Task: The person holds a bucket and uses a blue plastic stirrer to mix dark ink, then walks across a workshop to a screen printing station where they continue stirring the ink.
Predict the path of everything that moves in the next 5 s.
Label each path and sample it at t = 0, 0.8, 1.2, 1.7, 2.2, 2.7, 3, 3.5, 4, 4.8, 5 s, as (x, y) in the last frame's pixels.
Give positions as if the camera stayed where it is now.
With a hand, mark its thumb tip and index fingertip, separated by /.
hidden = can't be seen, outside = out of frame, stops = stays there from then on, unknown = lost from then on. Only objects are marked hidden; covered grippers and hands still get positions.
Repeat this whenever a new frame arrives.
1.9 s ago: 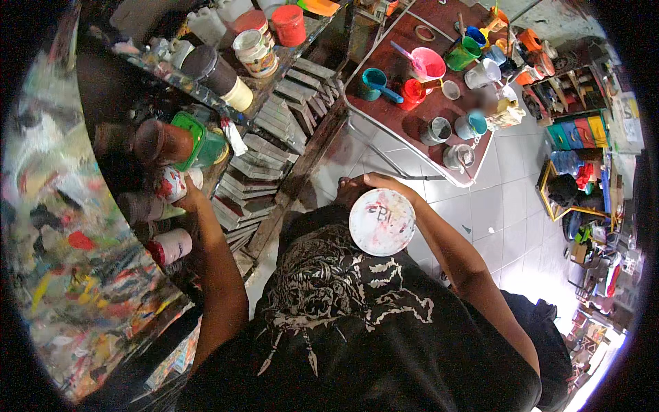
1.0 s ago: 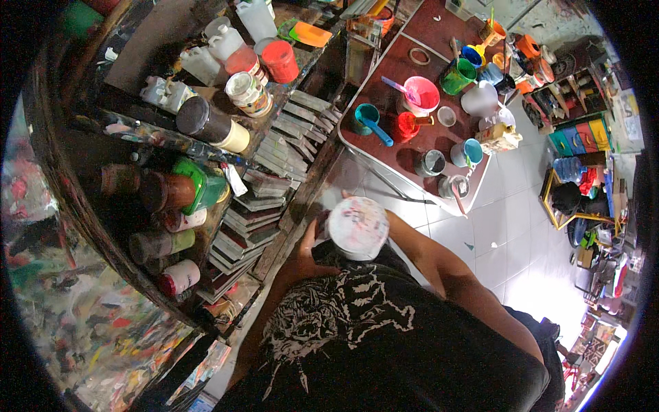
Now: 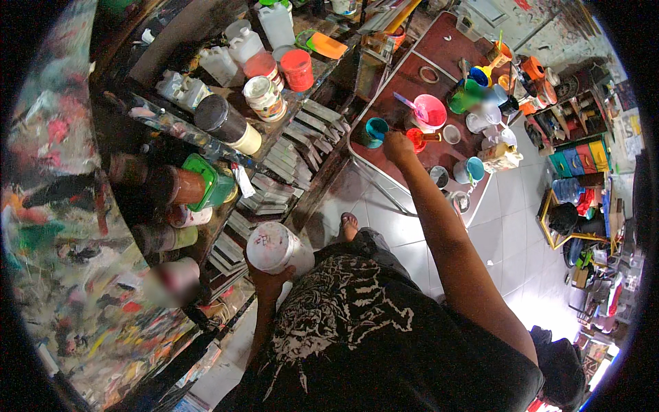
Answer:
blue plastic stirrer: (383, 135) (386, 152) (387, 160) (385, 150) (383, 161) (392, 165) (392, 151) (386, 153) (390, 162) (387, 157) (390, 154)
left hand: (293, 269)/(253, 245) (283, 260)/(250, 232) (280, 257)/(248, 228) (281, 260)/(245, 234) (283, 261)/(248, 230) (284, 259)/(249, 227) (281, 261)/(245, 233) (280, 266)/(242, 241) (285, 262)/(249, 232) (282, 269)/(242, 250) (286, 269)/(247, 247)
right hand: (387, 143)/(389, 142) (395, 179)/(396, 171) (394, 191)/(397, 182) (395, 169)/(388, 170) (390, 187)/(385, 190) (401, 193)/(396, 192) (397, 181)/(402, 171) (392, 193)/(393, 177) (402, 201)/(404, 186) (393, 181)/(390, 180) (398, 173)/(398, 167)

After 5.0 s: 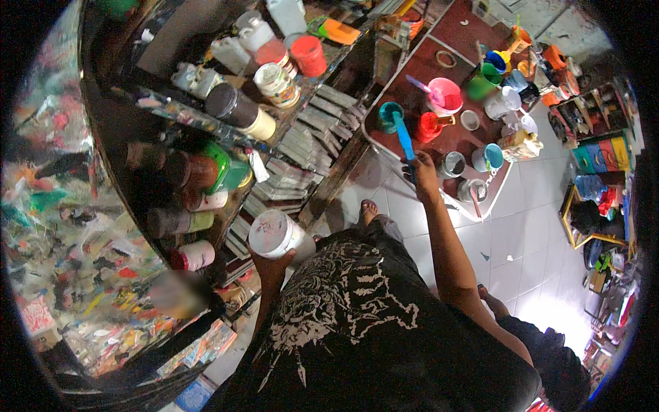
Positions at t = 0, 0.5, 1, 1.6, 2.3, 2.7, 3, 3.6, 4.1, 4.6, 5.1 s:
white lidded ink bucket: (280, 237) hidden hidden hidden hidden hidden hidden hidden (299, 229) (296, 231) (292, 232)
blue plastic stirrer: (405, 139) (398, 136) (397, 140) (401, 148) (403, 155) (404, 135) (400, 131) (399, 143) (416, 142) (405, 145) (406, 151)
right hand: (412, 159)/(413, 153) (402, 156)/(404, 149) (403, 165)/(405, 156) (408, 175)/(409, 165) (413, 183)/(413, 173) (411, 164)/(411, 160) (406, 158)/(405, 157) (409, 180)/(411, 176) (421, 188)/(434, 176) (411, 178)/(422, 171) (413, 185)/(420, 177)

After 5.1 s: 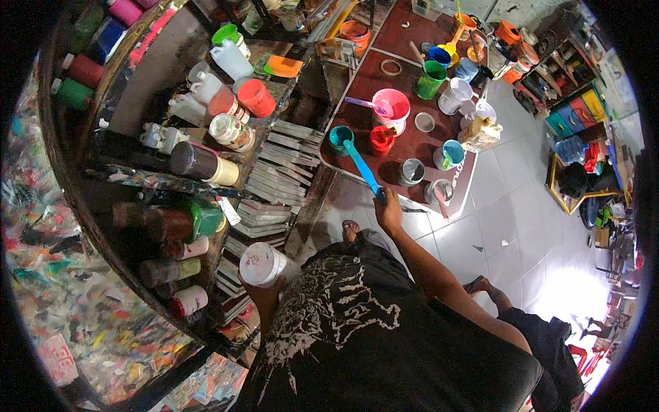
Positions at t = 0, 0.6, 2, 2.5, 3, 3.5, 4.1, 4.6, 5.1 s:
white lidded ink bucket: (267, 267) (275, 255) (274, 260) (320, 218) (365, 195) (375, 201) (401, 280) outside outside
blue plastic stirrer: (364, 169) (357, 153) (362, 179) (437, 216) (506, 284) (466, 286) outside outside (246, 406)
left hand: (284, 279)/(247, 263) (294, 269)/(255, 250) (291, 273)/(251, 256) (332, 236)/(304, 205) (367, 215)/(353, 178) (368, 220)/(370, 169) (382, 286)/(426, 259) (359, 411)/outside outside
right hand: (377, 200)/(383, 190) (372, 184)/(378, 176) (380, 204)/(377, 212) (435, 260)/(426, 257) (482, 308)/(476, 298) (449, 310)/(457, 304) (358, 400)/(357, 404) outside (260, 397)/(252, 395)

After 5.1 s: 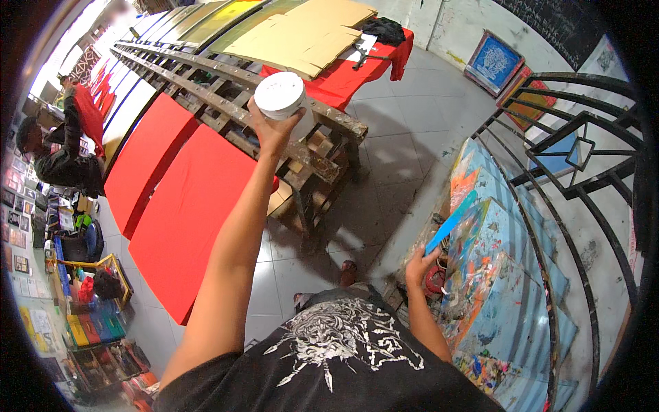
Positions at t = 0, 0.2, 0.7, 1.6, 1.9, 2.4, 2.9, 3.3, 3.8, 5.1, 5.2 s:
blue plastic stirrer: (450, 224) (453, 234) (451, 224) (383, 245) (286, 300) (186, 378) (127, 361) (118, 373) (116, 379) (133, 408) (132, 406)
spray bottle with orange liquid: outside outside outside outside outside outside outside outside outside outside (133, 411)
left hand: (301, 112)/(260, 95) (308, 105)/(273, 93) (305, 118)/(271, 104) (287, 302)/(273, 295) (272, 354)/(270, 358) (231, 373)/(234, 371) (164, 366)/(168, 364) (156, 403)/(164, 407) outside outside (130, 411)/(134, 411)
right hand: (422, 246)/(434, 244) (426, 255)/(436, 254) (426, 247)/(435, 245) (381, 261)/(387, 256) (293, 301)/(290, 299) (190, 375)/(184, 371) (135, 356)/(133, 353) (122, 368)/(123, 366) (115, 372)/(115, 370) (130, 402)/(131, 400) (130, 401)/(131, 399)

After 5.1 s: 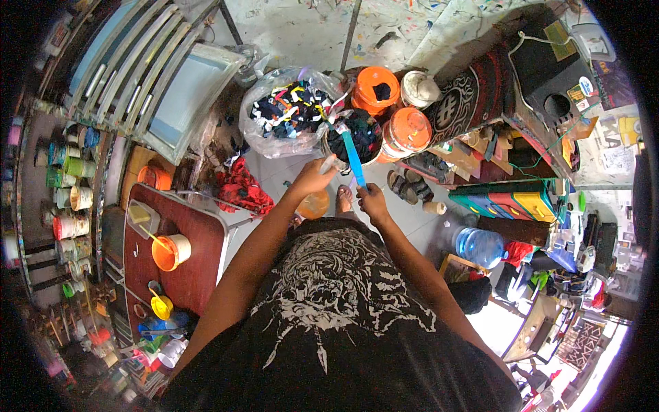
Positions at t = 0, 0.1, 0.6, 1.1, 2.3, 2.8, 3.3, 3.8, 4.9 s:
blue plastic stirrer: (353, 158) (362, 152) (373, 138) (377, 142) (379, 134) (379, 136) (378, 138) (374, 150) (375, 146)
spray bottle with orange liquid: (314, 198) (327, 188) (352, 168) (354, 159) (359, 156) (246, 237) (193, 293) (196, 289) hidden
left hand: (336, 169)/(332, 160) (349, 160)/(344, 156) (368, 141)/(359, 134) (367, 130)/(359, 124) (371, 138)/(363, 124) (229, 242)/(222, 240) (176, 302)/(176, 306) (178, 296)/(176, 301) (380, 100)/(381, 95)
right hand: (358, 187)/(359, 191) (365, 178)/(367, 182) (379, 162)/(378, 167) (385, 165)/(387, 168) (394, 162)/(399, 150) (403, 155)/(403, 158) (390, 155)/(393, 157) (385, 160)/(381, 168) (389, 160)/(387, 164)

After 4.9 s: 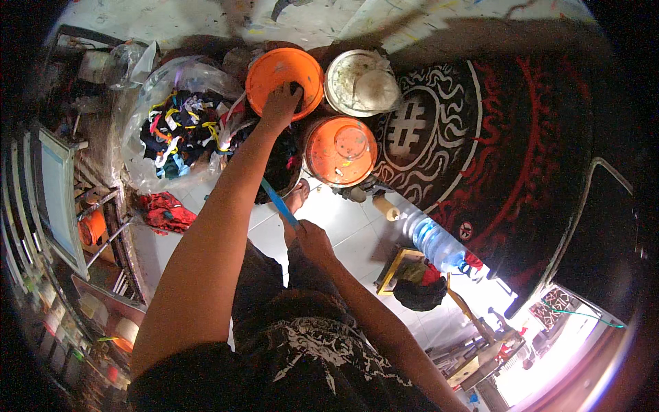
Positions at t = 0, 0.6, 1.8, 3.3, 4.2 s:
blue plastic stirrer: (279, 203) (304, 190) (212, 275) (228, 285) (299, 311)
dark cloth rag: (295, 97) (251, 112) (205, 212) (213, 174) (218, 229)
left hand: (294, 102)/(297, 91) (240, 107)/(247, 105) (211, 202)/(225, 200) (206, 154)/(230, 165) (206, 204)/(238, 204)
right hand: (298, 229)/(299, 228) (323, 230)/(318, 229) (234, 305)/(240, 300) (246, 315)/(253, 306) (297, 338)/(318, 323)

